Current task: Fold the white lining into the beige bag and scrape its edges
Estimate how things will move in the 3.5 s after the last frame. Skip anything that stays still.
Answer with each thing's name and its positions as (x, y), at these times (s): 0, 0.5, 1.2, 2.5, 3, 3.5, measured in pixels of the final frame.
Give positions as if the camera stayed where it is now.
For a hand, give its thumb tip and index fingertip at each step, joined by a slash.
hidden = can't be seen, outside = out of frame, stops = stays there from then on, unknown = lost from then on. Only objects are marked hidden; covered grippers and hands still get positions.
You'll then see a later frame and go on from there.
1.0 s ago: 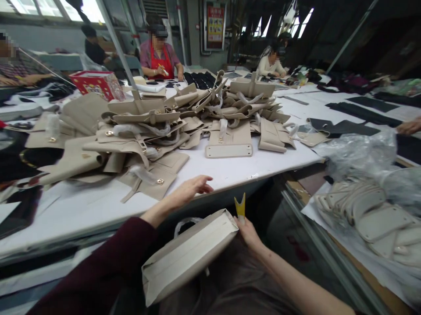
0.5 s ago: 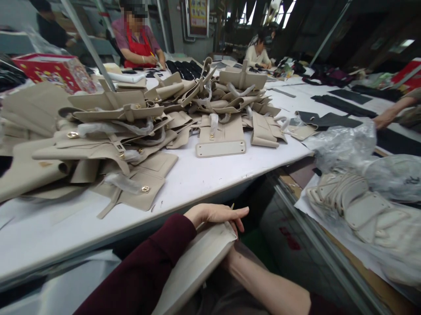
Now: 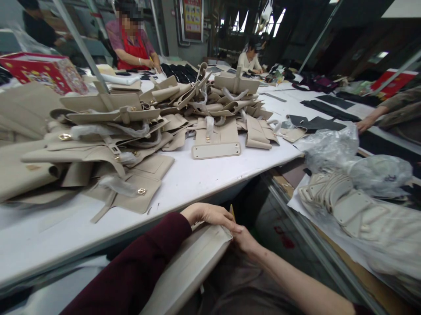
beige bag with white lining: (191, 270) (191, 266) (189, 264) (197, 265) (200, 260) (204, 260)
yellow scraper tool: (232, 214) (242, 248) (234, 249) hidden (213, 210) (220, 212)
left hand: (242, 233)/(235, 235) (228, 240)/(237, 229) (226, 235)/(239, 219) (217, 218)/(217, 230) (216, 216)/(214, 234) (221, 222)/(216, 210)
right hand: (226, 227)/(227, 227) (243, 244)/(248, 255) (232, 244)/(237, 260) unknown

